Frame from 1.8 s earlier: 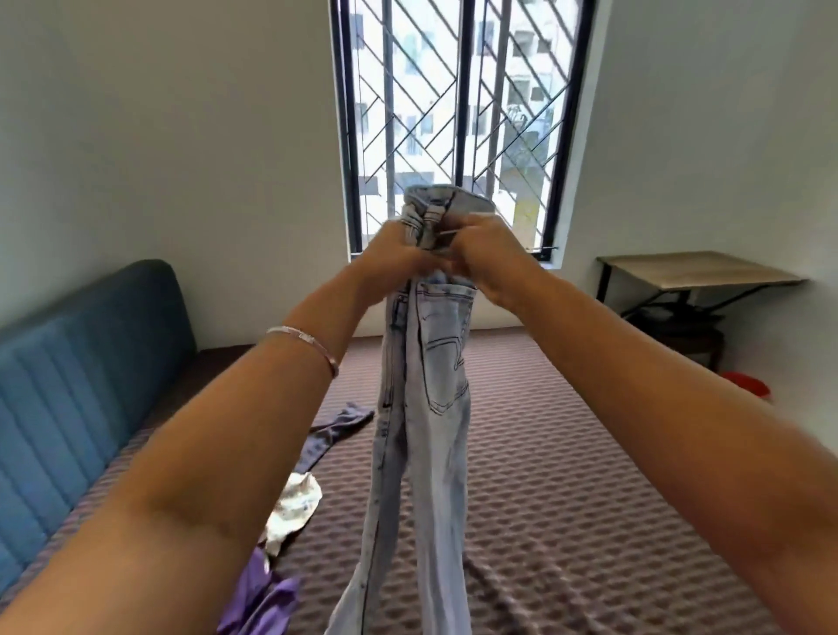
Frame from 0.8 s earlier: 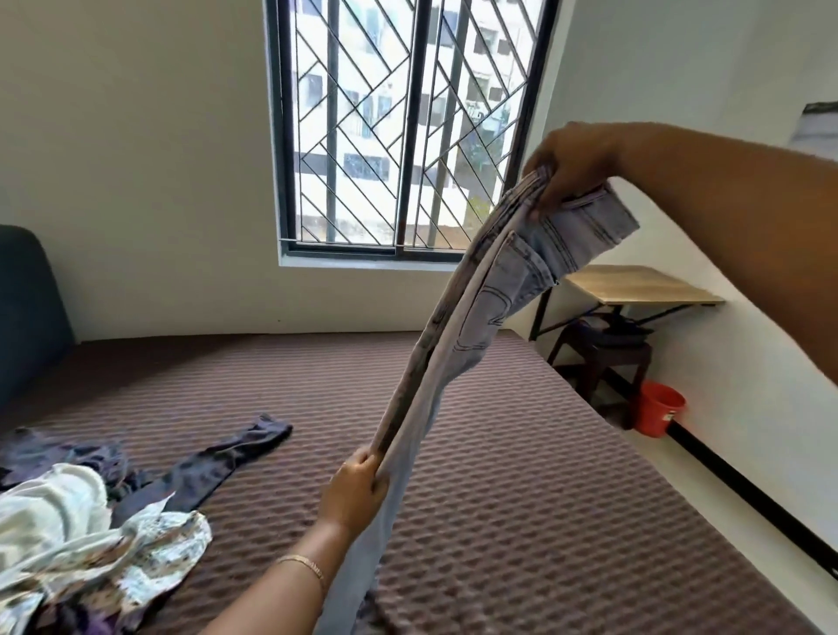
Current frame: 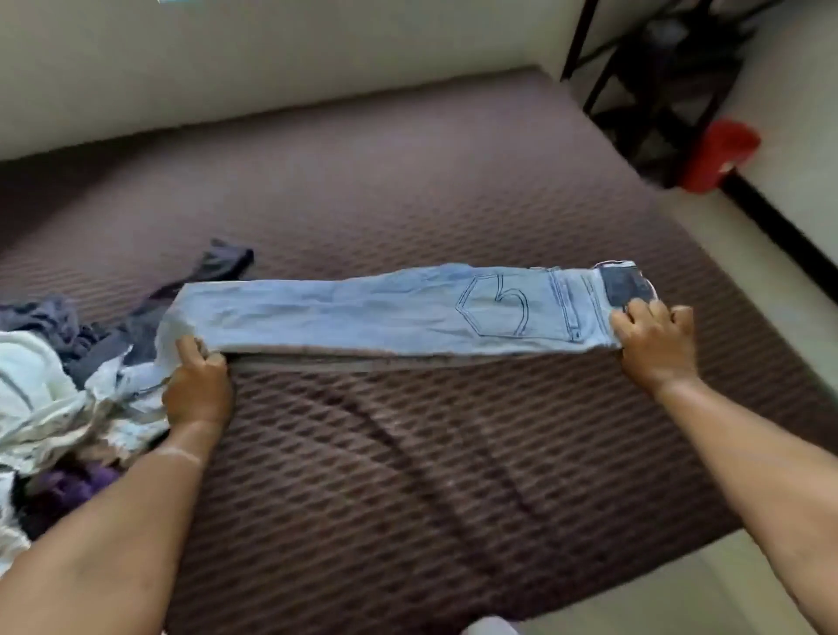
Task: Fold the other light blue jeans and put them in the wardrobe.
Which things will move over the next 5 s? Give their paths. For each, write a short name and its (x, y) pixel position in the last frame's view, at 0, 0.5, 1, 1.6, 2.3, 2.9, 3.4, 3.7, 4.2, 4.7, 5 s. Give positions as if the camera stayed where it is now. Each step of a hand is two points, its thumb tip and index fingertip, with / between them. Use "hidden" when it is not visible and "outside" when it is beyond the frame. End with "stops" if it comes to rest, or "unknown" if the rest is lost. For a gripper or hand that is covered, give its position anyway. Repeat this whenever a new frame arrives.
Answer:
light blue jeans: (399, 314) (406, 423) (394, 420) (368, 421) (369, 421) (437, 422) (436, 424) (448, 419) (487, 424) (519, 420) (555, 425)
left hand: (206, 357)/(197, 354) (307, 484)/(303, 478) (250, 432)/(255, 421) (181, 427)/(186, 417) (184, 408)/(132, 392) (329, 457)/(324, 414) (302, 449)/(279, 429) (356, 447)/(354, 404) (394, 440)/(374, 428) (461, 406)/(463, 409) (534, 433)/(534, 406)
right hand: (639, 334)/(632, 334) (540, 450)/(543, 431) (334, 459)/(344, 416) (337, 449)/(347, 417) (261, 426)/(275, 424) (376, 429)/(399, 397) (328, 447)/(344, 408) (337, 401)/(342, 408) (418, 420)/(432, 404) (470, 395)/(457, 403) (588, 433)/(591, 419)

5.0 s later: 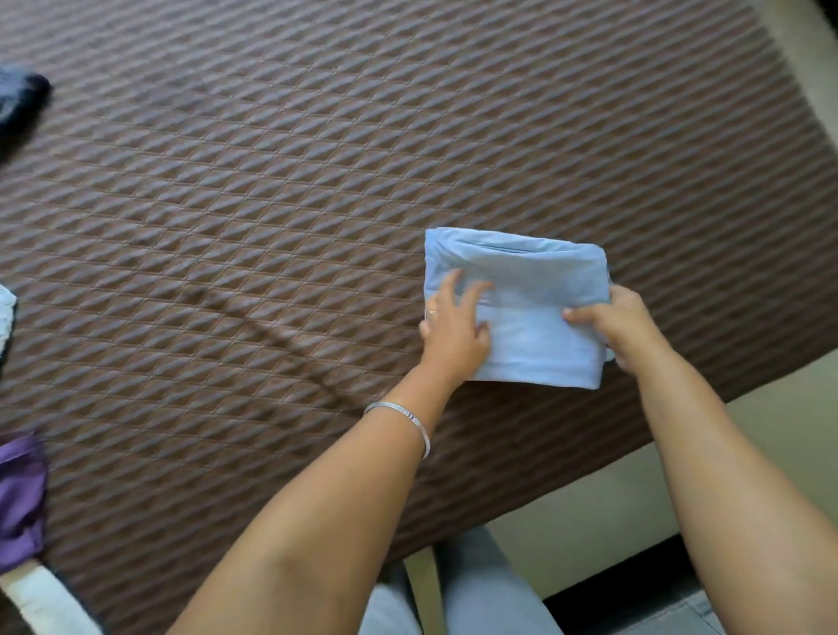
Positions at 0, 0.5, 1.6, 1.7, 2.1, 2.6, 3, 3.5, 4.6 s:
left hand: (488, 324)/(489, 286) (486, 326)/(469, 315) unknown

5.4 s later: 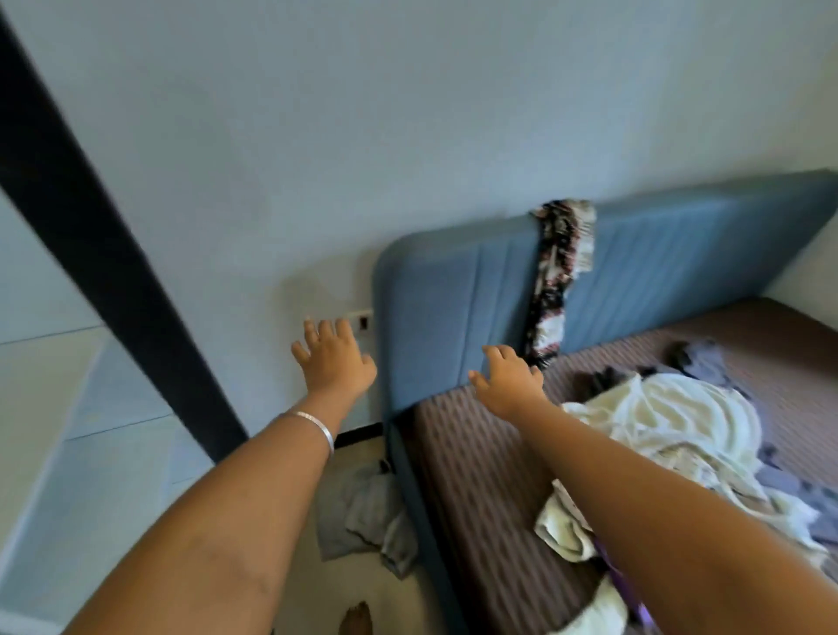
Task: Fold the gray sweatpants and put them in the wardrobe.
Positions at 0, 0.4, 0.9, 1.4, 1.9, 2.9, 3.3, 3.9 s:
gray sweatpants: (367, 517) (367, 517) (367, 517) (367, 517) (355, 498) (612, 238) outside outside
left hand: (364, 355)/(340, 325) (422, 459)/(411, 428) (336, 524)/(328, 504) (332, 545)/(326, 531) (329, 521)/(321, 499) (743, 12)/outside outside outside
right hand: (470, 371)/(485, 349) (496, 469)/(509, 454) (376, 525)/(381, 510) (353, 541)/(364, 504) (360, 476)/(363, 467) (743, 48)/outside outside unknown

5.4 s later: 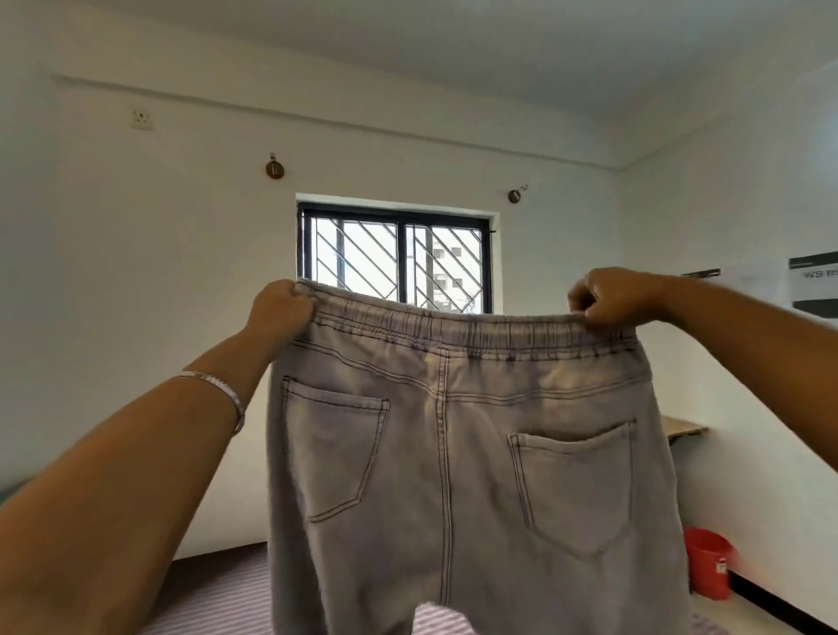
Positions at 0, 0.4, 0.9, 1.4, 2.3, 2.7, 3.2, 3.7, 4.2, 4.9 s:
gray sweatpants: (465, 478) (476, 479) (453, 518) (420, 482) (492, 424) (524, 451) (555, 516) (515, 522) (487, 627) outside
left hand: (306, 298)/(306, 303) (322, 348)/(325, 324) (406, 389)/(409, 383) (445, 334)/(439, 305) (480, 460)/(477, 449) (457, 518)/(450, 517) (473, 585)/(468, 580) (410, 479)/(411, 473) outside outside
right hand: (594, 321)/(589, 327) (639, 351)/(610, 358) (488, 399)/(488, 396) (439, 329)/(434, 326) (508, 238)/(497, 222) (580, 269)/(563, 249) (623, 348)/(610, 343) (686, 507)/(678, 492) outside outside

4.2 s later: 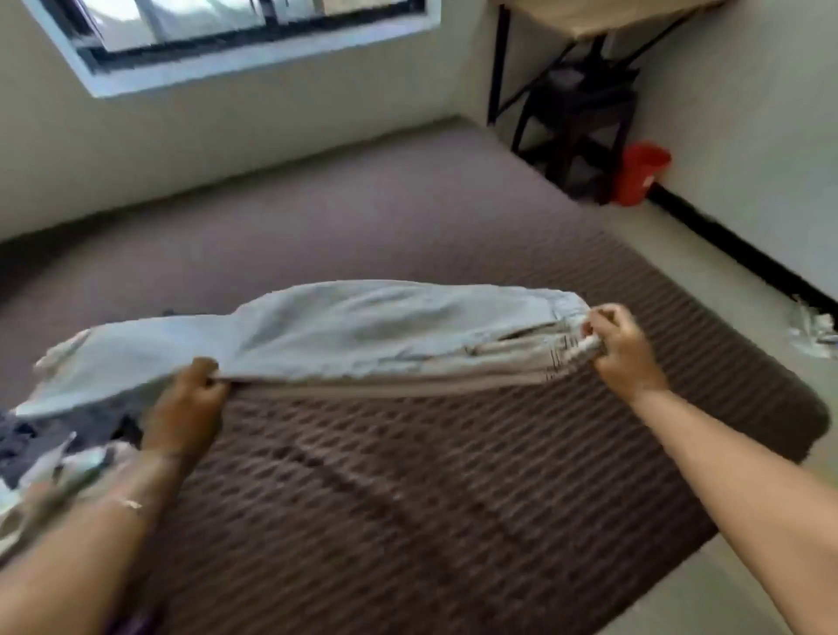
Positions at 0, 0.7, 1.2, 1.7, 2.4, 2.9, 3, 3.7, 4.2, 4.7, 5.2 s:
gray sweatpants: (340, 340) (366, 463) (356, 464) (306, 459) (270, 467) (293, 459) (313, 461) (349, 459) (354, 456) (430, 451) (466, 447)
left hand: (206, 406)/(208, 399) (309, 551)/(314, 547) (255, 511)/(261, 492) (103, 473)/(126, 448) (72, 497)/(65, 482) (215, 490)/(229, 477) (208, 484)/(223, 464) (266, 515)/(237, 451) (293, 491)/(302, 430) (351, 466)/(341, 460) (451, 460)/(448, 433)
right hand: (603, 352)/(588, 335) (562, 487)/(562, 477) (321, 528)/(339, 491) (314, 528)/(337, 496) (212, 493)/(224, 454) (240, 462)/(261, 456) (281, 472)/(295, 455) (279, 462)/(303, 426) (273, 445)/(281, 444) (364, 451)/(387, 424) (423, 442)/(449, 429)

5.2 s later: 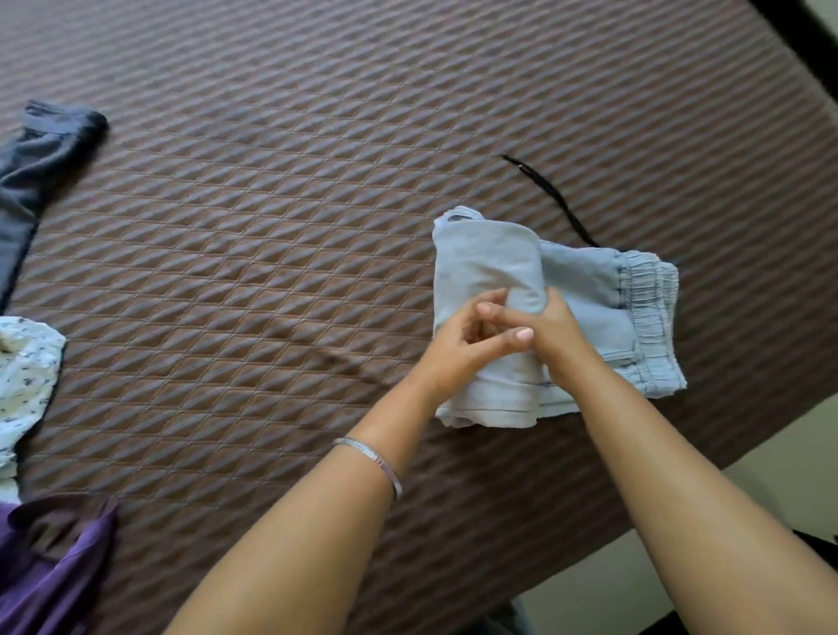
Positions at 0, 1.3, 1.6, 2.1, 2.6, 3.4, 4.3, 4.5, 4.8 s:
gray sweatpants: (543, 321) (299, 471) hidden hidden hidden hidden hidden hidden hidden
left hand: (526, 340)/(514, 299) (16, 479)/(146, 424) unknown
right hand: (476, 311)/(506, 293) (505, 447)/(424, 367) unknown

